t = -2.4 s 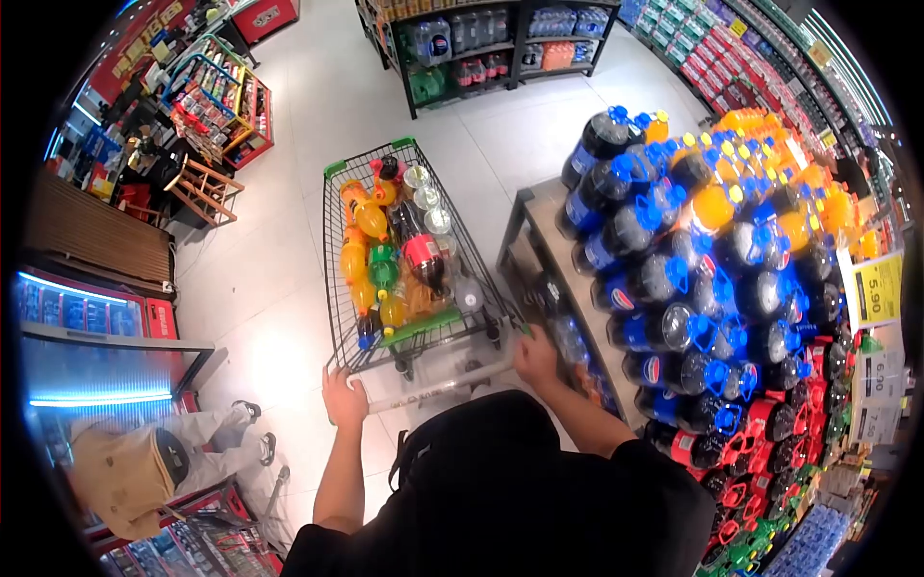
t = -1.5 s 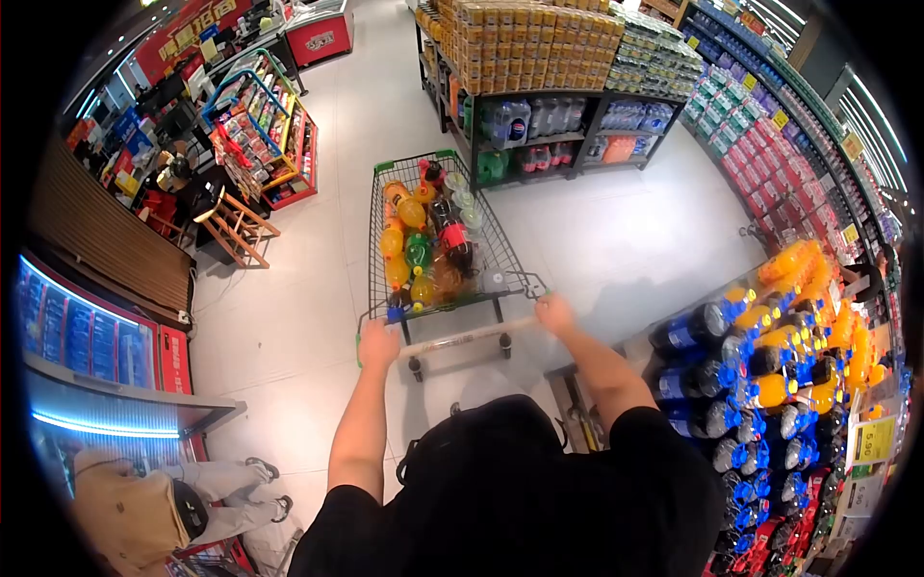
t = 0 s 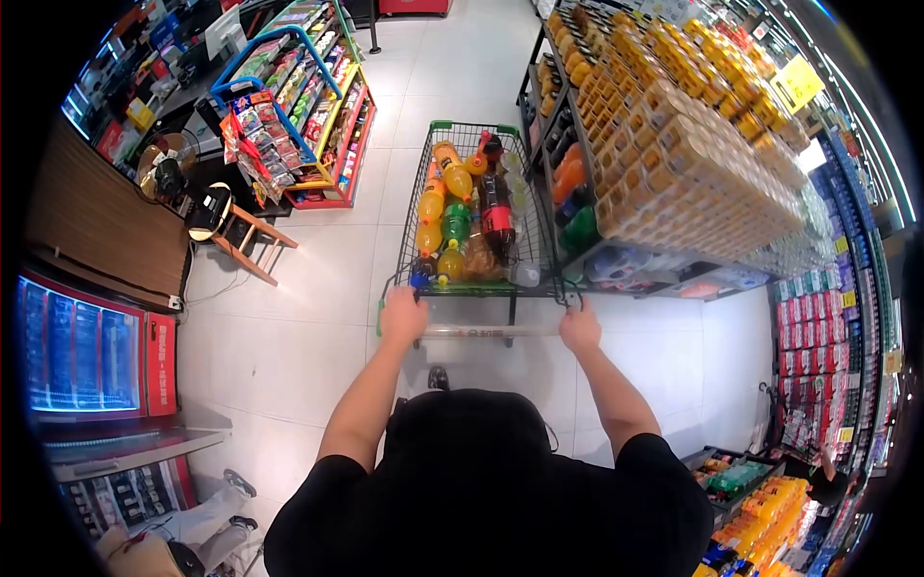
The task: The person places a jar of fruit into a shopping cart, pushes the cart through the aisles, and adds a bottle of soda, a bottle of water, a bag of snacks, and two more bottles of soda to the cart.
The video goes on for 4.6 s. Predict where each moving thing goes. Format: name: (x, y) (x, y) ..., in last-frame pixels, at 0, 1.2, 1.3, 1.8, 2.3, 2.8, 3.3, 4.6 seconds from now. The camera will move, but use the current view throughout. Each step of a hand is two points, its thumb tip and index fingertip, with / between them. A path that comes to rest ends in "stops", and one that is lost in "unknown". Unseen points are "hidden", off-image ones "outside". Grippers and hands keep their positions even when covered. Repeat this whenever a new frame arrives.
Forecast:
green-trimmed wire shopping cart with drinks: (471, 216) (481, 77) (478, 70) (472, 44) (474, 24) (477, 9) outside outside
left hand: (419, 297)/(411, 288) (422, 123)/(417, 120) (424, 114)/(419, 112) (432, 78)/(426, 76) (435, 50)/(431, 48) (440, 27)/(436, 25) (443, 11)/(445, 9) outside
right hand: (568, 312)/(569, 309) (539, 138)/(542, 139) (539, 128)/(540, 130) (532, 90)/(534, 93) (523, 63)/(524, 65) (517, 38)/(517, 40) (507, 24)/(508, 28) outside

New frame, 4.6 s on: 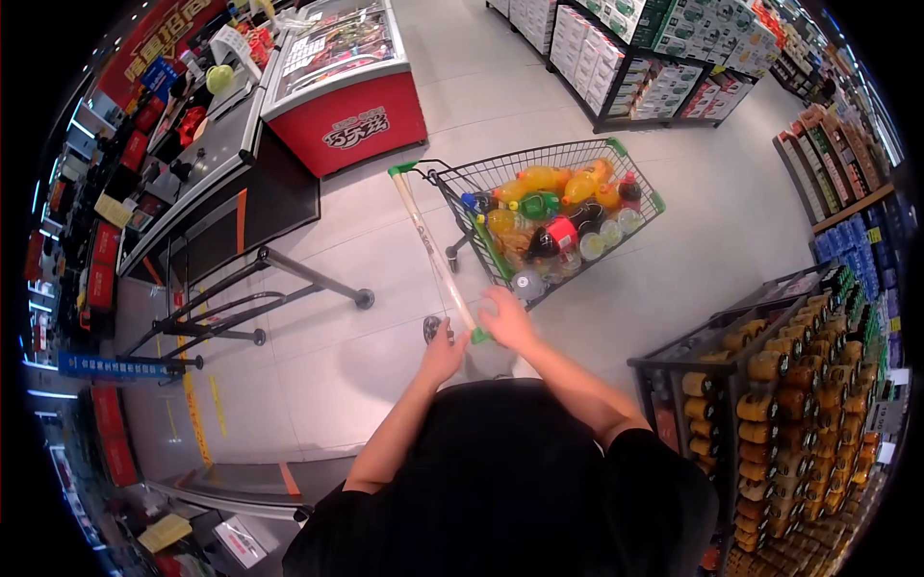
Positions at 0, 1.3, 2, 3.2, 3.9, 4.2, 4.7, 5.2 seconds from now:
green-trimmed wire shopping cart with drinks: (546, 219) (547, 130) (519, 125) (555, 186) (595, 270) (604, 307) (616, 376) (622, 437)
left hand: (467, 331)/(446, 317) (418, 126)/(414, 127) (422, 100)/(425, 99) (458, 117)/(460, 117) (509, 166)/(510, 165) (517, 205)/(501, 206) (576, 258)/(586, 261) (654, 339)/(657, 323)
right hand: (482, 310)/(485, 290) (504, 176)/(512, 176) (473, 157)/(484, 161) (484, 195)/(494, 204) (526, 271)/(531, 278) (533, 320)/(542, 325) (519, 276)/(525, 295) (537, 341)/(537, 355)

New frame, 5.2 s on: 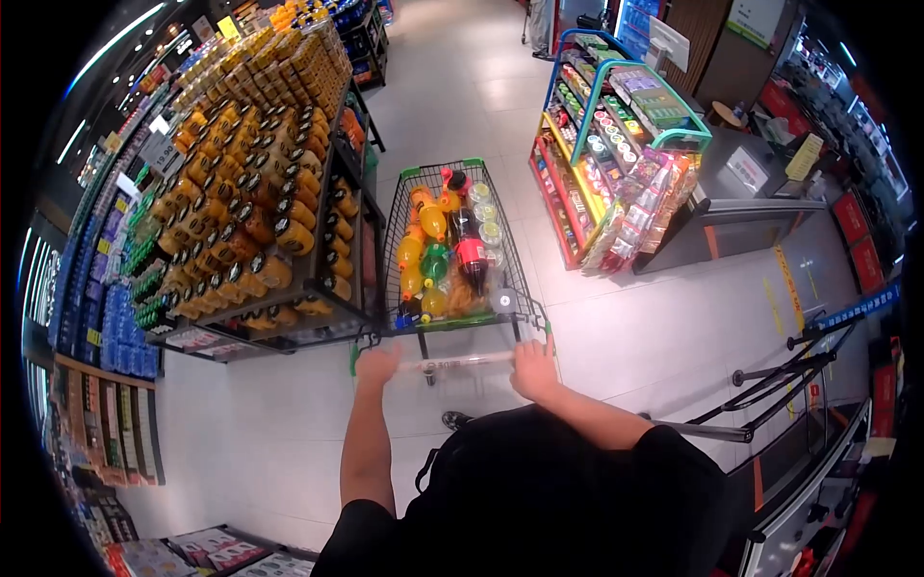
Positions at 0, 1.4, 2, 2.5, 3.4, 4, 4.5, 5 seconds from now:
green-trimmed wire shopping cart with drinks: (448, 257) (426, 166) (417, 125) (407, 104) (429, 67) (429, 57) (424, 41) (426, 33)
left hand: (395, 343)/(384, 358) (403, 234)/(397, 253) (381, 178)/(378, 190) (376, 143)/(373, 155) (423, 100)/(426, 97) (418, 79)/(417, 82) (403, 64)/(401, 67) (410, 54)/(408, 57)
right hand: (518, 360)/(520, 348) (503, 233)/(510, 231) (464, 177)/(469, 178) (447, 147)/(453, 148) (494, 81)/(503, 75) (478, 81)/(491, 73) (449, 61)/(460, 56) (452, 48)/(462, 42)

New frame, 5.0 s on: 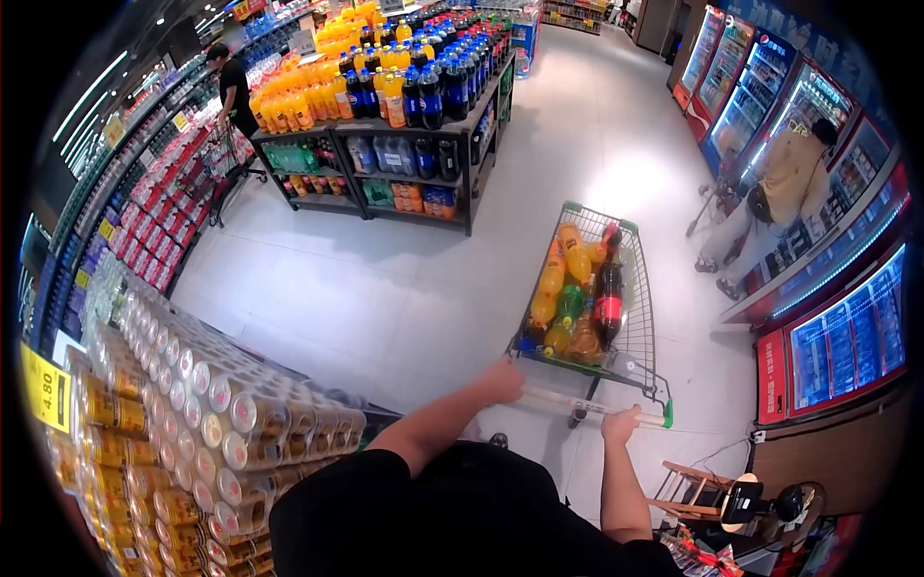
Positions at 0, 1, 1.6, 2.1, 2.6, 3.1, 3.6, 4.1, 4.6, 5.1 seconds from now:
green-trimmed wire shopping cart with drinks: (586, 300) (563, 201) (568, 157) (569, 128) (563, 111) (562, 91) (559, 76) stops
large Pepsi bottle with blue cap and handle: hidden hidden hidden (477, 69) (477, 69) (477, 69) (477, 69) (477, 69) (475, 70) (502, 61)
left hand: (514, 389)/(508, 386) (490, 233)/(487, 235) (521, 193)/(517, 197) (539, 155)/(535, 158) (537, 125)/(535, 127) (535, 102)/(535, 104) (537, 89)/(534, 88) (506, 89)/(503, 95) (505, 74)/(503, 81) (508, 55)/(491, 54)
right hand: (611, 411)/(639, 401) (573, 279)/(602, 279) (599, 224)/(621, 215) (603, 174)/(620, 167) (596, 148)/(612, 143) (588, 114)/(599, 115) (540, 92)/(544, 93) (508, 53)/(508, 60) (480, 38)/(481, 41) (498, 14)/(494, 21)

